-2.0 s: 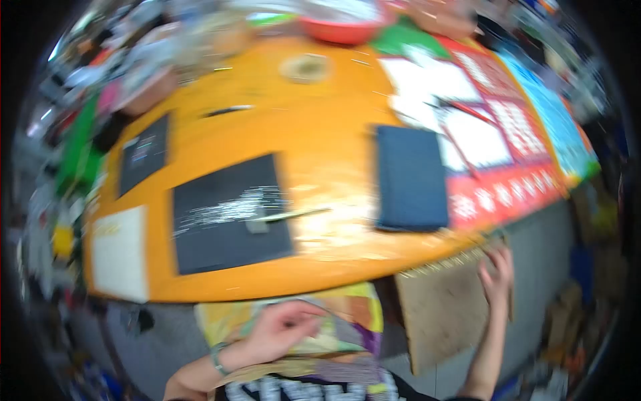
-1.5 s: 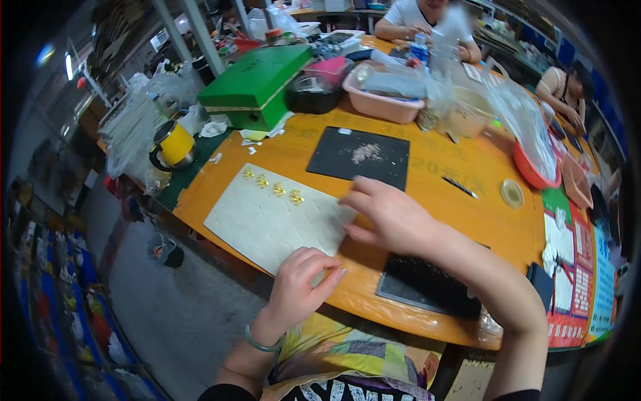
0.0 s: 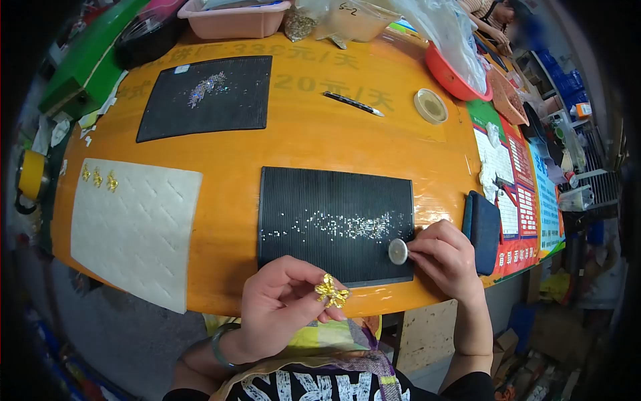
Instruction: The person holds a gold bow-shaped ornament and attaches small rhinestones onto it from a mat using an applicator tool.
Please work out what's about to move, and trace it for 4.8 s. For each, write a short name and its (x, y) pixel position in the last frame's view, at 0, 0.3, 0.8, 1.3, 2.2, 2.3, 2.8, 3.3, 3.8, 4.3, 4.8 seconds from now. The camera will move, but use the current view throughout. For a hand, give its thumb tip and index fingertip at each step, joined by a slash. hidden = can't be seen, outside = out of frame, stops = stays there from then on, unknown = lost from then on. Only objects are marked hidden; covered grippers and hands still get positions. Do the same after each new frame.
gold bow-shaped ornament: (332, 292) (332, 294) (326, 297) (326, 298) (318, 308) (317, 310) (326, 297) (329, 300) (325, 298) (322, 296) (319, 295)
applicator stick with white disc: (403, 252) (388, 292) (364, 290) (358, 293) (407, 234) (407, 235) (367, 289) (362, 288) (386, 254) (400, 258) (400, 258)
left hand: (319, 294)/(324, 283) (320, 297)/(324, 284) (316, 302)/(315, 285) (317, 302)/(316, 283) (311, 304)/(308, 288) (312, 303)/(309, 288) (317, 296)/(318, 283) (321, 302)/(309, 285) (310, 297)/(307, 291) (310, 290)/(306, 287) (311, 289)/(310, 286)
right hand: (413, 254)/(414, 242) (387, 294)/(388, 275) (362, 290)/(366, 268) (359, 293)/(361, 271) (411, 238)/(417, 227) (413, 238)/(417, 228) (375, 288)/(378, 267) (371, 284)/(377, 266) (396, 259)/(403, 248) (485, 178)/(493, 176) (531, 170)/(527, 170)

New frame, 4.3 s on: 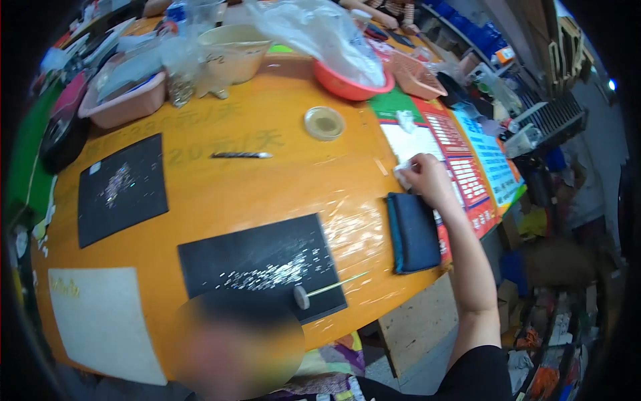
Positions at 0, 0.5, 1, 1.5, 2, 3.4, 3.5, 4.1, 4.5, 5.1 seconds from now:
small clear plastic glue cone: hidden hidden (296, 353) (281, 354) (279, 353) (280, 353) (279, 357) (278, 361) (278, 362) (269, 366)
right hand: (404, 170)/(414, 164) (449, 147)/(446, 147) (316, 363)/(309, 347) (300, 361)/(297, 352) (298, 358)/(310, 354) (298, 358)/(296, 353) (302, 360)/(301, 350) (296, 363)/(291, 357) (300, 367)/(296, 362) (287, 370)/(282, 362)

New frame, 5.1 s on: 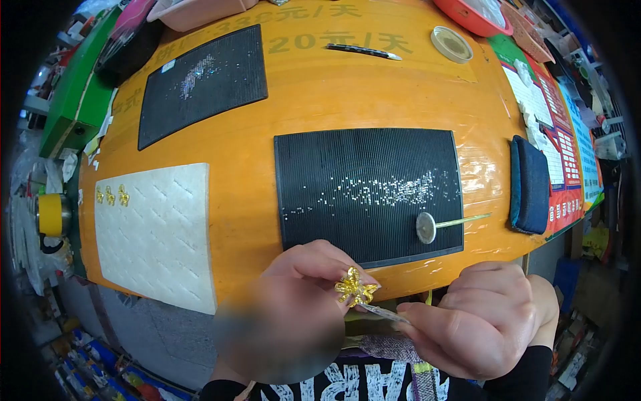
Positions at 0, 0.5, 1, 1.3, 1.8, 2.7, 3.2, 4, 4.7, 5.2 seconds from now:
applicator stick with white disc: (447, 224) (447, 224) (447, 224) (447, 224) (447, 224) (447, 224) (447, 224) (447, 241) (477, 321) (473, 320)
small clear plastic glue cone: (386, 314) (380, 314) (382, 317) (378, 315) (387, 312) (472, 175) (492, 121) (488, 133) stops
left hand: (346, 287)/(342, 270) (347, 289)/(344, 273) (352, 290)/(346, 275) (353, 289)/(350, 278) (353, 292)/(351, 282) (351, 293)/(353, 282) (349, 287)/(347, 287) (347, 300)/(353, 286) stops

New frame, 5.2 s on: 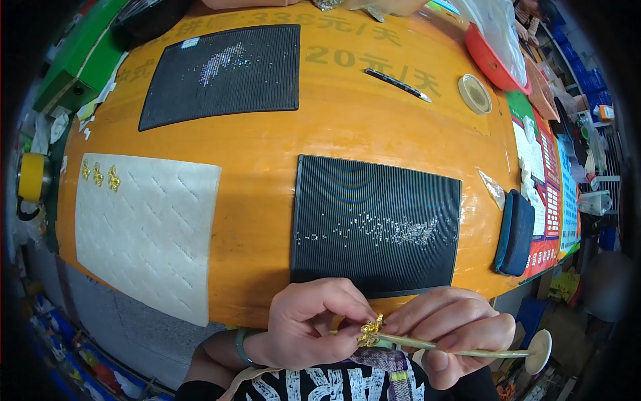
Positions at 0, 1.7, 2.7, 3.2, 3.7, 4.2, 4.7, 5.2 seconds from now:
applicator stick with white disc: (473, 353) (474, 354) hidden hidden (473, 353) (473, 353) (474, 351) (464, 270)

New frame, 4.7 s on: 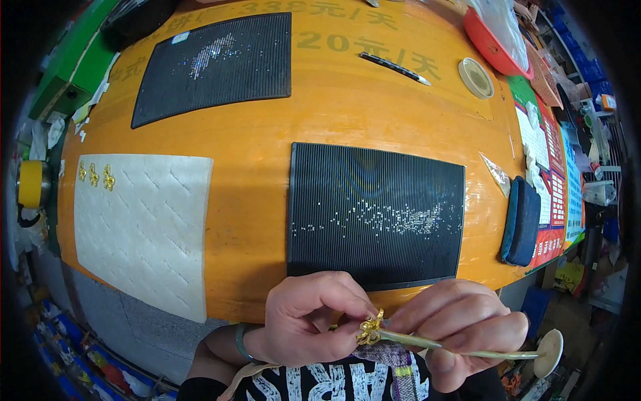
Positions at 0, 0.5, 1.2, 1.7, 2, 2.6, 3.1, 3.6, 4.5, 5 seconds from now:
gold bow-shaped ornament: (370, 329) (362, 324) (372, 329) (366, 332) (367, 331) (365, 337) (357, 347) (361, 340) hidden hidden
applicator stick with white disc: (479, 354) (457, 259) (424, 300) (416, 308) (413, 309) (501, 276) (458, 225) (450, 235) (453, 232) (450, 222)
left hand: (359, 329)/(367, 314) (354, 317)/(354, 312) (357, 330)/(365, 315) (351, 335)/(360, 316) (352, 333)/(362, 316) (353, 337)/(361, 322) (344, 359)/(354, 333) (339, 363)/(360, 325) stops
right hand: (429, 360)/(464, 341) (474, 280)/(473, 262) (426, 294)/(441, 276) (421, 295)/(437, 278) (418, 297)/(436, 280) (469, 267)/(485, 253) (470, 228)/(475, 217) (465, 237)/(470, 225) (463, 236)/(470, 222) (464, 224)/(470, 214)

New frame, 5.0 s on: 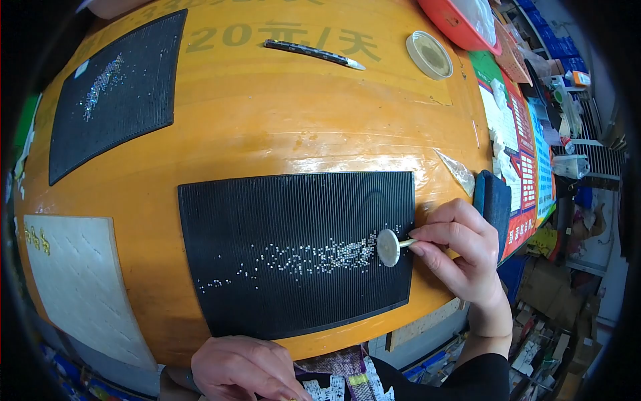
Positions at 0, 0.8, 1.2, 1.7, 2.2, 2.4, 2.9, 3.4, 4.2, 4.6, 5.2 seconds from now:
gold bow-shaped ornament: hidden outside (290, 398) (288, 388) (290, 386) (290, 386) (289, 387) (287, 388) (289, 389) (284, 389) (283, 386)
applicator stick with white disc: (398, 246) (396, 231) (389, 339) (329, 388) (333, 383) (329, 385) (328, 388) (329, 391) (328, 389) (337, 400) (319, 391)
left hand: outside/(283, 393) outside/(281, 399) (281, 396)/(278, 388) (280, 387)/(277, 379) unknown
right hand: (416, 246)/(423, 235) (417, 232)/(420, 223) (390, 340)/(394, 307) (342, 376)/(337, 375) (343, 369)/(340, 371) (340, 370)/(338, 371) (339, 375)/(336, 375) (339, 381)/(336, 375) (340, 384)/(338, 370) (340, 388)/(342, 383) (330, 381)/(325, 377)

